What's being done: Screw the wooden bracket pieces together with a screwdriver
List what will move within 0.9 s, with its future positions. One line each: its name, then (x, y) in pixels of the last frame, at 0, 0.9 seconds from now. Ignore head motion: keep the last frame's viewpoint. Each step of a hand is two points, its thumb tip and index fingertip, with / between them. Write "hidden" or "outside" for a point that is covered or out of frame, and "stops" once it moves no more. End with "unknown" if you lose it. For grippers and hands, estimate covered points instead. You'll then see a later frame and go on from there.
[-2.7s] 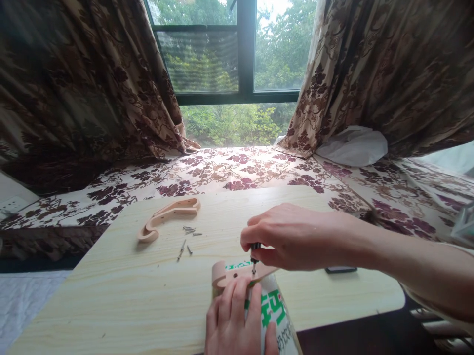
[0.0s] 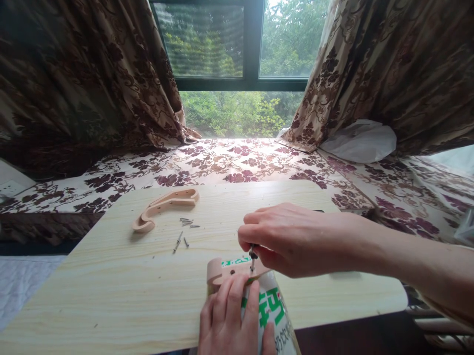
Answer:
right hand: (265, 250)/(253, 257) (255, 249)/(254, 250)

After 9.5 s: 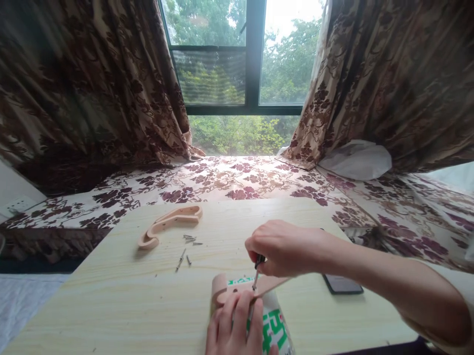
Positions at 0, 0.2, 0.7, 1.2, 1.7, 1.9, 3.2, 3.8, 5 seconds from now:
black-handled screwdriver: (258, 263) (258, 265) (256, 266) (259, 271) (257, 272) (257, 270) (256, 266) (251, 251) (249, 249)
curved wooden bracket: (247, 289) (247, 290) (248, 288) (248, 288) (248, 289) (247, 290) (247, 288) (243, 268) (243, 270)
white carton with green lettering: (264, 333) (265, 337) (265, 337) (267, 340) (267, 341) (266, 343) (266, 341) (265, 315) (263, 316)
left hand: (267, 333)/(260, 304) (262, 333)/(261, 305) (269, 331)/(262, 302) (260, 336)/(262, 302) (263, 335)/(263, 301) (264, 336)/(262, 302) (270, 340)/(263, 302) (263, 307)/(258, 278) (265, 308)/(258, 282)
right hand: (263, 266)/(259, 265) (264, 264)/(257, 262) (259, 265)/(255, 264) (258, 262)/(263, 259) (255, 261)/(263, 268) (264, 266)/(259, 268) (253, 253)/(264, 259) (250, 243)/(253, 241) (249, 247)/(247, 248)

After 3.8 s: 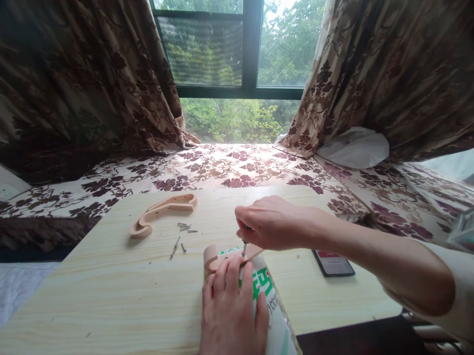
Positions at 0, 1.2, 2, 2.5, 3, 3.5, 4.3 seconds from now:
black-handled screwdriver: (245, 240) (243, 238) (246, 238) (244, 239) (246, 241) (281, 239) (280, 251)
curved wooden bracket: (237, 256) (237, 258) (238, 258) (237, 258) (236, 258) (239, 266) (238, 266)
white carton with green lettering: (258, 301) (256, 302) (259, 302) (258, 301) (258, 301) (258, 312) (253, 309)
left hand: (257, 293)/(252, 265) (259, 294)/(252, 269) (256, 295)/(252, 267) (257, 296)/(252, 268) (255, 296)/(252, 268) (253, 313)/(253, 287) (254, 311)/(252, 290)
right hand: (244, 232)/(247, 229) (243, 236)/(241, 237) (247, 230)/(249, 237) (245, 236)/(248, 237) (251, 236)/(257, 239) (281, 254)/(276, 242) (277, 259)/(268, 238)

